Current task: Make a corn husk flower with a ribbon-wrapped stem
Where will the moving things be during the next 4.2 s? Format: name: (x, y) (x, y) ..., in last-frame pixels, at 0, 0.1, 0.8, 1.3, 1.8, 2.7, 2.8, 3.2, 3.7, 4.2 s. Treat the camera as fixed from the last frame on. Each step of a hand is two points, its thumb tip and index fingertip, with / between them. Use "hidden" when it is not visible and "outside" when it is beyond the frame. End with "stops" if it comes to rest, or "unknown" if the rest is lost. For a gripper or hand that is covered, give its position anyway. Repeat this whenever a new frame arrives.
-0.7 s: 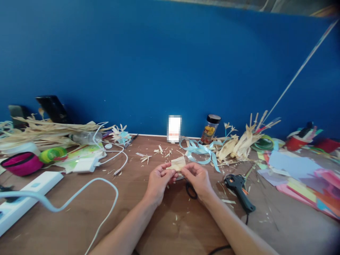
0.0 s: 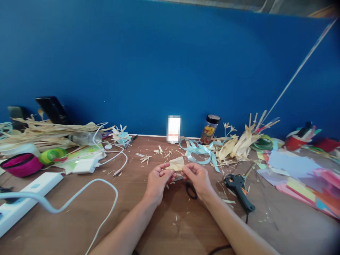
right hand: (184, 168)/(185, 169) (184, 168)/(184, 169) (184, 168)/(185, 169) (184, 168)/(185, 169) (185, 167)/(189, 166) (183, 169)/(188, 170) (183, 168)/(188, 168) (179, 175)/(183, 166) (183, 173)/(185, 166) (181, 173)/(184, 168)

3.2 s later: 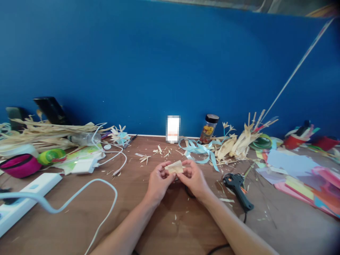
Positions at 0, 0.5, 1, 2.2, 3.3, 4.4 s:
square corn husk piece: (174, 167) (175, 168) (172, 168) (172, 168) (175, 166) (163, 162)
black-handled scissors: (189, 191) (189, 191) (189, 191) (189, 191) (189, 191) (187, 180)
left hand: (177, 173)/(171, 162) (175, 173)/(169, 162) (176, 173)/(171, 162) (176, 173)/(173, 165) (172, 169)/(171, 167) (168, 167)/(164, 163)
right hand: (178, 174)/(182, 165) (182, 172)/(184, 165) (180, 172)/(183, 168) (183, 172)/(184, 167) (182, 169)/(183, 164) (186, 182)/(191, 178)

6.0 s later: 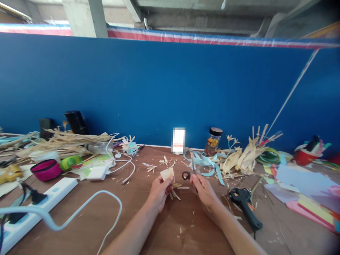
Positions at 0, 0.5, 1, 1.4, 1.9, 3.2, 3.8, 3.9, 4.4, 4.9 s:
square corn husk piece: (167, 174) (172, 178) (167, 173) (166, 173) (162, 171) (160, 172) stops
black-handled scissors: (191, 172) (188, 180) (188, 181) (187, 181) (182, 183) (180, 190) stops
left hand: (174, 177)/(173, 174) (179, 181)/(177, 177) (173, 176)/(172, 174) (171, 176)/(170, 173) (167, 173)/(165, 172) stops
right hand: (192, 176)/(192, 183) (187, 184)/(189, 181) (188, 181)/(184, 175) (189, 180)/(183, 175) (187, 188)/(180, 180) (185, 191)/(177, 195) (186, 190)/(178, 196) stops

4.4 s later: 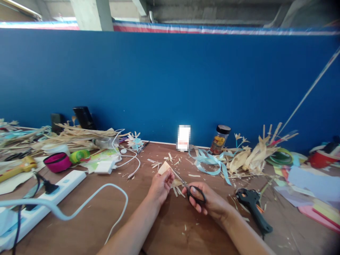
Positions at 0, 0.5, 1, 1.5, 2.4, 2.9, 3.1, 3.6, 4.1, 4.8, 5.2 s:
square corn husk piece: (164, 169) (164, 169) (165, 168) (169, 169) (180, 176) (176, 174) (176, 173) (163, 169) (165, 169) (166, 173) (166, 173)
black-handled scissors: (188, 187) (190, 187) (195, 181) (196, 183) (196, 191) stops
thin corn husk sliver: hidden hidden hidden hidden (187, 180) (197, 169) (197, 169) (194, 175) stops
narrow corn husk strip: hidden hidden hidden hidden hidden hidden hidden (181, 192) (181, 193) (184, 176) (168, 167)
left hand: (171, 170)/(169, 169) (171, 170)/(169, 169) (171, 170)/(170, 169) (175, 172)/(173, 171) (187, 181)/(185, 180) (182, 177)/(180, 175) (181, 176)/(180, 174) (167, 169)/(166, 167) (166, 171)/(161, 160) (186, 181)/(186, 173) (173, 169)/(173, 168)
right hand: (191, 187)/(183, 193) (192, 186)/(185, 192) (195, 189)/(194, 178) (197, 193)/(197, 182) (189, 183)/(188, 185) (199, 174)/(199, 179) (198, 173)/(197, 179) (201, 178)/(201, 181) (190, 197)/(189, 200) (189, 183)/(189, 188) (185, 198)/(188, 194)

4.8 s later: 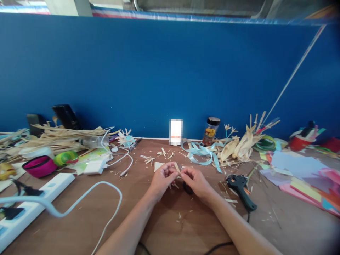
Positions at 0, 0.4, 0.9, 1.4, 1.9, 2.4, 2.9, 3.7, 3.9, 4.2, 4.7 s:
black-handled scissors: (187, 186) (187, 186) (187, 186) (187, 186) (187, 186) (187, 186) (183, 170) (197, 169) stops
triangular corn husk scrap: (171, 175) (171, 175) (171, 175) (171, 175) (171, 175) (171, 175) (171, 175) (167, 177) (174, 165) (182, 150) (180, 152)
narrow corn husk strip: (177, 169) (161, 161) (166, 167) (174, 171) (167, 171) (166, 171) (154, 164) stops
narrow corn husk strip: (174, 184) (174, 184) (180, 168) (176, 171) hidden hidden hidden hidden hidden hidden hidden
left hand: (179, 173)/(178, 165) (166, 162)/(165, 162) (172, 168)/(171, 166) (178, 175)/(179, 173) (167, 171)/(167, 170) (167, 173)/(167, 171) (157, 168)/(157, 166) (156, 168)/(155, 166) (157, 168)/(156, 167) (158, 168)/(158, 167) (154, 167)/(154, 165)
right hand: (181, 174)/(182, 179) (179, 189)/(181, 185) (184, 173)/(184, 177) (180, 177)/(181, 181) (181, 176)/(181, 180) (171, 192)/(173, 190) (186, 174)/(184, 177) (175, 181)/(175, 183) (177, 171)/(177, 173) (189, 154)/(188, 153) (190, 163)/(189, 166)

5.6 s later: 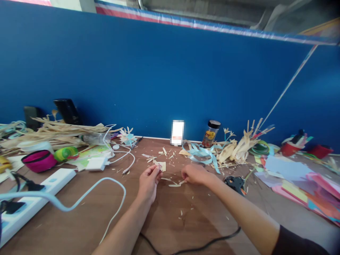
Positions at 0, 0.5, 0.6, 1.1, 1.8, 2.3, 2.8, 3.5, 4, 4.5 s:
narrow corn husk strip: (157, 164) (165, 168) (167, 168) (167, 167) (165, 172) (165, 172) (169, 170) stops
narrow corn husk strip: (183, 182) (170, 168) (167, 168) hidden hidden hidden hidden hidden hidden hidden
narrow corn husk strip: (174, 186) (174, 186) (174, 186) (174, 186) (174, 186) (173, 182) (172, 170) hidden hidden hidden
left hand: (161, 167)/(160, 166) (167, 170)/(167, 168) (169, 171)/(170, 169) (169, 171)/(171, 170) (164, 168)/(165, 168) (165, 168)/(165, 168) (171, 173)/(172, 173) stops
right hand: (187, 181)/(185, 180) (172, 171)/(173, 172) (168, 172)/(170, 173) (168, 171)/(170, 172) (174, 181)/(174, 181) (180, 184)/(180, 185) (177, 171)/(176, 172) (174, 177)/(172, 177) (175, 177)/(172, 176) (176, 177)/(172, 174)

